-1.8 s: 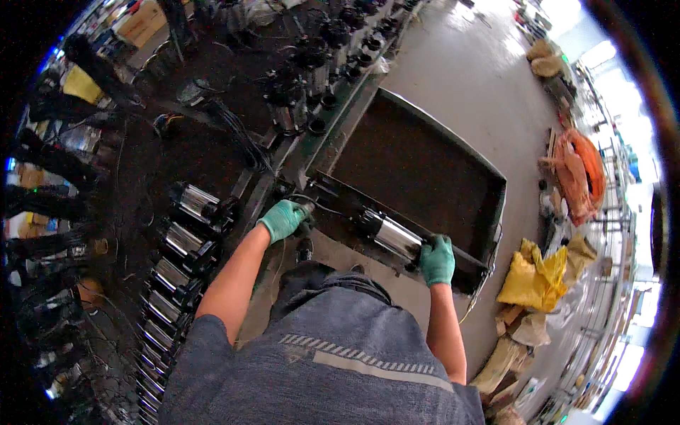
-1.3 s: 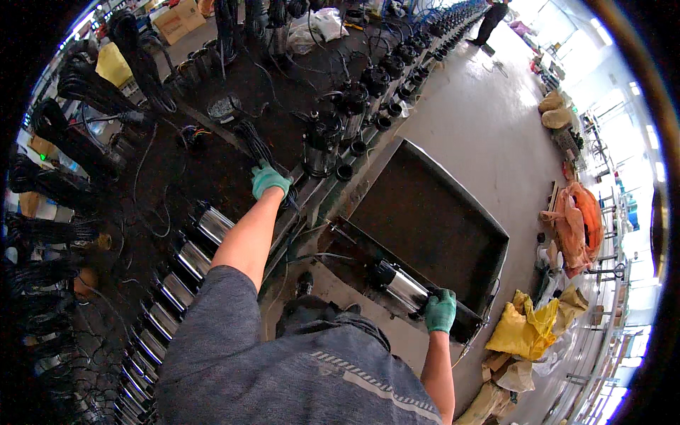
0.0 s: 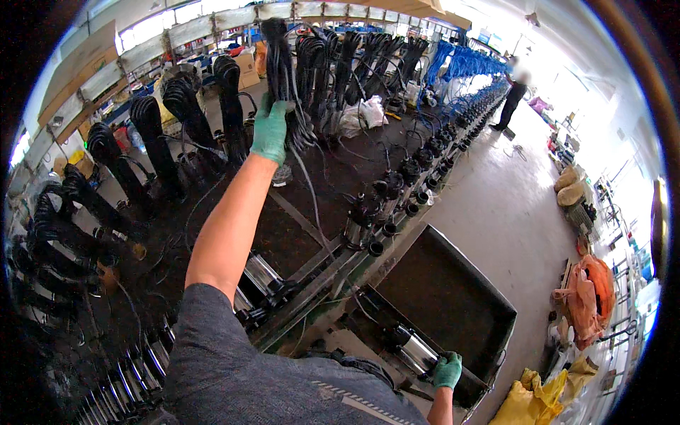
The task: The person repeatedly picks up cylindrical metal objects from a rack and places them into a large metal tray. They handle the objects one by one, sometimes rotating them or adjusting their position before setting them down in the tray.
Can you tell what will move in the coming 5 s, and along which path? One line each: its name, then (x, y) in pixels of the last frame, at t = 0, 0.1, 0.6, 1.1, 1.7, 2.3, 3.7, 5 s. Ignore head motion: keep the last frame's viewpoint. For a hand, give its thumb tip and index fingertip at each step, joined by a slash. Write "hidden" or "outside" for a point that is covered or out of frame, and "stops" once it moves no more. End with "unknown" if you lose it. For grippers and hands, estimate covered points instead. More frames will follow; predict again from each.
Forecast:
steel cylindrical pump with black ends: (416, 352) (417, 351) (415, 350) (416, 350) (299, 245) (286, 254) stops
large metal tray cart: (444, 303) (444, 303) (444, 303) (444, 303) (444, 303) (435, 303) (429, 317) (448, 279)
coiled black cable bundle: (282, 85) (279, 83) (263, 84) (269, 116) hidden hidden (229, 100) (229, 100)
left hand: (288, 105)/(290, 93) (284, 108)/(285, 101) (271, 133)/(249, 116) (285, 136)/(257, 118) (269, 131)/(245, 113) (276, 124)/(262, 125) (396, 286)/(384, 286) (433, 242)/(423, 243)
right hand: (443, 359)/(446, 356) (442, 358)/(444, 356) (441, 358)/(444, 355) (440, 368)/(438, 356) (327, 257)/(329, 258) (363, 297)/(363, 301) (466, 350)/(463, 357) (498, 300)/(494, 310)

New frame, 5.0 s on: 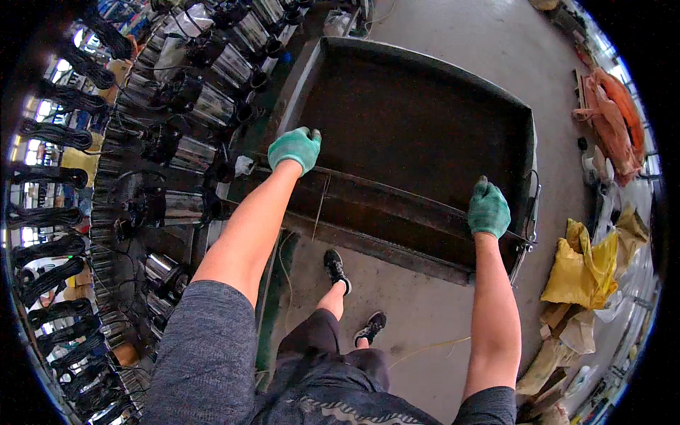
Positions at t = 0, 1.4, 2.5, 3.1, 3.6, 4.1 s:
steel cylindrical pump with black ends: (173, 206) (173, 206) (173, 206) (172, 205) (196, 222) (349, 210)
large metal tray cart: (404, 149) (410, 138) (414, 132) (416, 132) (401, 136) (411, 130)
left hand: (315, 131)/(305, 140) (328, 135)/(321, 146) (332, 123)/(321, 123) (135, 187)/(138, 192) (118, 203)/(149, 241) (182, 126)/(206, 203)
right hand: (482, 179)/(482, 193) (490, 180)/(490, 192) (486, 174)/(487, 185) (489, 170)/(495, 177) (418, 177)/(418, 168) (410, 220)/(403, 201)

